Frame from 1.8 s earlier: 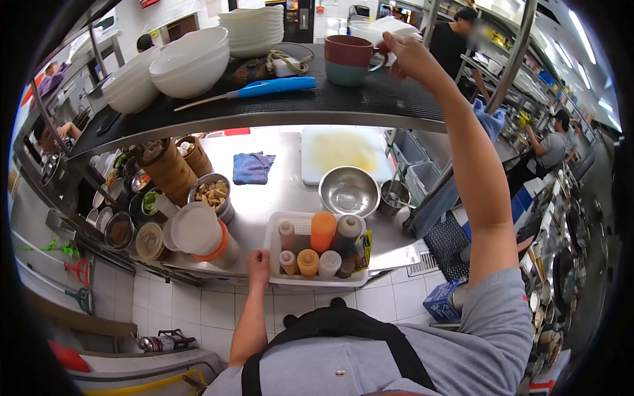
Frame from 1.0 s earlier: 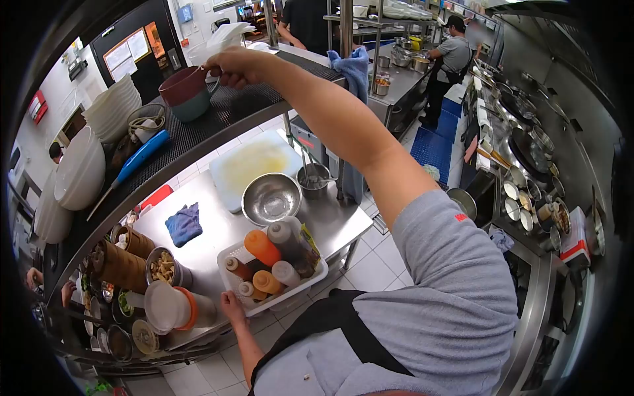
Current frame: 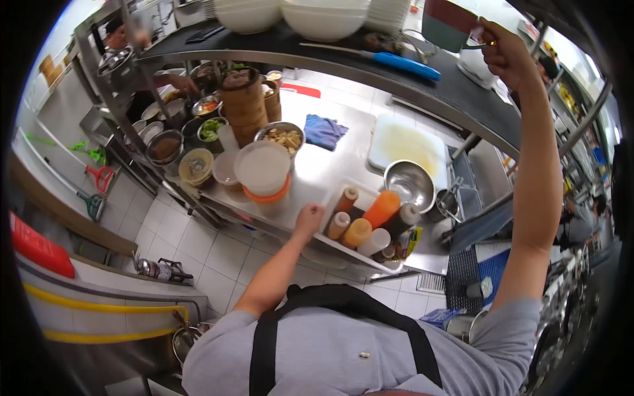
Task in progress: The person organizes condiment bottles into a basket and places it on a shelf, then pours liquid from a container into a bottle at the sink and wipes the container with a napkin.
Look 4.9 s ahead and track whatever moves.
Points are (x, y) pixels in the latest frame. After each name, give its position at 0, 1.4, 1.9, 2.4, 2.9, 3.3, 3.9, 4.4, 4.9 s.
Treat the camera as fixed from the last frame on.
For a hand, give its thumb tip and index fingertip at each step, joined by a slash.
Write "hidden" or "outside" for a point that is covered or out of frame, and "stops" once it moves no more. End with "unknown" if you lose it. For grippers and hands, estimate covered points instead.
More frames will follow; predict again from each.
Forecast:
maroon and teal mug: (448, 25) outside (139, 11) (135, 20) (115, 43) (86, 71) (69, 107) (68, 114) (79, 102)
left hand: (321, 205)/(319, 209) (284, 231)/(285, 234) (159, 192)/(164, 194) (81, 158)/(88, 156) (84, 64)/(89, 56) (77, 77)/(88, 63) (67, 112)/(72, 96) (64, 117)/(71, 104) (75, 107)/(83, 93)
right hand: (482, 16)/(489, 36) outside outside (144, 1)/(150, 6) (123, 20)/(125, 29) (98, 49)/(101, 58) (78, 89)/(82, 104) (73, 101)/(77, 114) (84, 94)/(87, 107)

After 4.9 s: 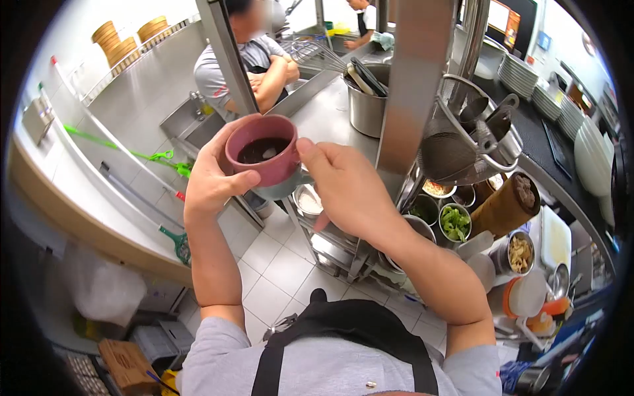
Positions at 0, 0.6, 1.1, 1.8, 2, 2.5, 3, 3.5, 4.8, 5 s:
maroon and teal mug: (266, 154) (306, 112) (317, 119) (346, 128) (347, 130) hidden hidden hidden hidden hidden
left hand: (261, 177)/(259, 117) (307, 122)/(304, 90) (318, 128)/(312, 100) (350, 146)/(335, 109) (360, 145)/(340, 114) (311, 129)/(298, 110) (530, 315)/(520, 319) (530, 316)/(523, 314) unknown
right hand: (303, 141)/(307, 182) (335, 112)/(330, 142) (341, 128)/(353, 136) (334, 207)/(369, 161) (376, 238)/(383, 212) (500, 295)/(507, 279) (573, 326)/(580, 317) (549, 335)/(544, 340) unknown

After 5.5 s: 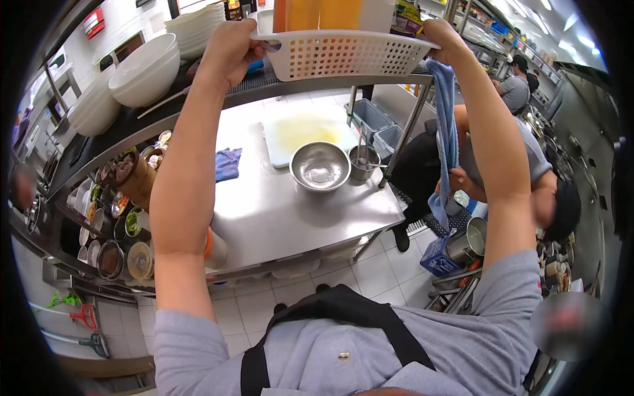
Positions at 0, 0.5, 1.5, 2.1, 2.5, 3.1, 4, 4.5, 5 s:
white plastic basket of condiment bottles: (344, 48) (344, 45) (321, 33) stops
left hand: (257, 20)/(266, 30) (258, 19)/(262, 26) (178, 313)/(175, 301) (151, 244)/(150, 241) (150, 239)/(151, 237) stops
right hand: (418, 27)/(413, 28) (412, 44)/(418, 33) (218, 316)/(225, 312) (167, 268)/(176, 258) (170, 258)/(175, 262) (170, 258)/(174, 260) (159, 235)/(162, 228) (160, 229)/(166, 224) (161, 229)/(166, 223)

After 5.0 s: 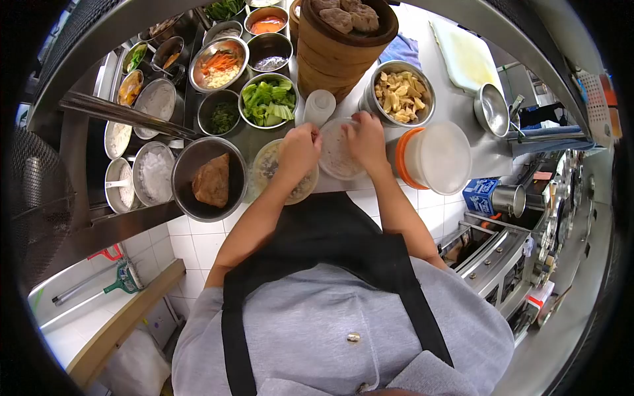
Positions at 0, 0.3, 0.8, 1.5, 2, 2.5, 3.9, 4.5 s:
round translucent plastic lid: (341, 148) (344, 149) (342, 148) (342, 147) (345, 147) (344, 148) (287, 172) (284, 176)
left hand: (321, 137)/(316, 135) (320, 137)/(315, 135) (321, 137)/(318, 136) (321, 138)/(318, 135) (321, 140)/(317, 136) (322, 142)/(319, 139) (266, 209)/(261, 196) (236, 245)/(238, 240)
right hand: (347, 125)/(357, 117) (351, 123)/(358, 118) (364, 137)/(371, 130) (366, 143)/(376, 135) (356, 162)/(363, 161) (370, 169)/(375, 168) (325, 195)/(319, 192) (321, 208)/(316, 199)

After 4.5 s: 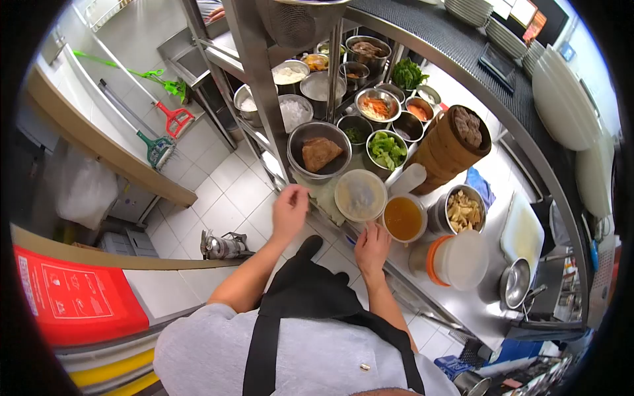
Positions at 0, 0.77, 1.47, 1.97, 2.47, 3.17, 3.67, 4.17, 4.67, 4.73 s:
maroon and teal mug: hidden (251, 28) (253, 28) (235, 21) (185, 26) (213, 70) (488, 241) (527, 329) (540, 352) (542, 355)
left hand: (303, 189)/(306, 190) (241, 40)/(243, 12) (250, 35)/(264, 16) (235, 28)/(245, 9) (178, 31)/(200, 8) (185, 104)/(242, 44) (455, 282)/(505, 206) (515, 347)/(544, 306) (529, 361)/(560, 324) (532, 359)/(561, 320)
right hand: (365, 231)/(369, 221) (297, 183)/(299, 175) (240, 141)/(238, 128) (237, 137)/(234, 125) (216, 102)/(217, 82) (235, 129)/(248, 106) (474, 303)/(488, 288) (512, 362)/(519, 353) (516, 379)/(522, 374) (515, 382)/(521, 379)

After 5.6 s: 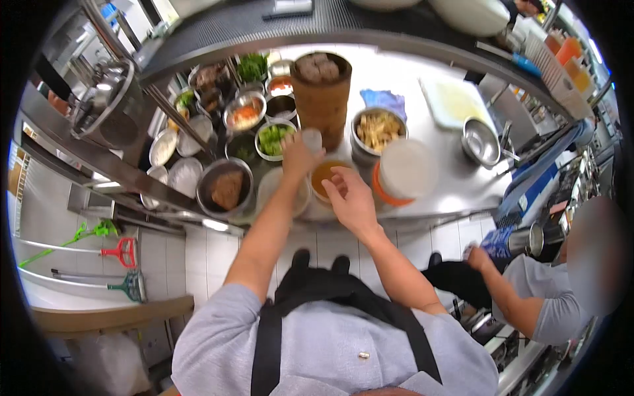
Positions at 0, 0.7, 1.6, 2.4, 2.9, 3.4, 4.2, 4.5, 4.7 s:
clear plastic tub of amber liquid: (328, 179) (328, 179) (328, 179) (335, 186) (337, 219) (258, 250) (114, 231) (104, 219) (101, 213)
empty translucent squeeze bottle: (311, 144) (287, 176) (237, 242) (248, 243) (269, 256) (197, 275) (103, 254) (94, 239) (93, 228)
translucent squeeze bottle cap: (311, 138) (306, 162) (283, 195) (283, 195) (283, 195) (283, 195) hidden hidden hidden
left hand: (320, 152)/(298, 130) (288, 191)/(277, 152) (234, 252)/(243, 219) (248, 254)/(250, 220) (274, 267)/(267, 241) (200, 279)/(184, 265) (95, 254)/(96, 242) (86, 235)/(89, 227) (85, 224)/(89, 217)
right hand: (328, 183)/(334, 169) (276, 183)/(277, 149) (322, 188)/(330, 183) (354, 199)/(354, 200) (367, 226)/(367, 231) (284, 240)/(285, 244) (117, 223)/(118, 226) (107, 213)/(108, 216) (104, 209)/(106, 212)

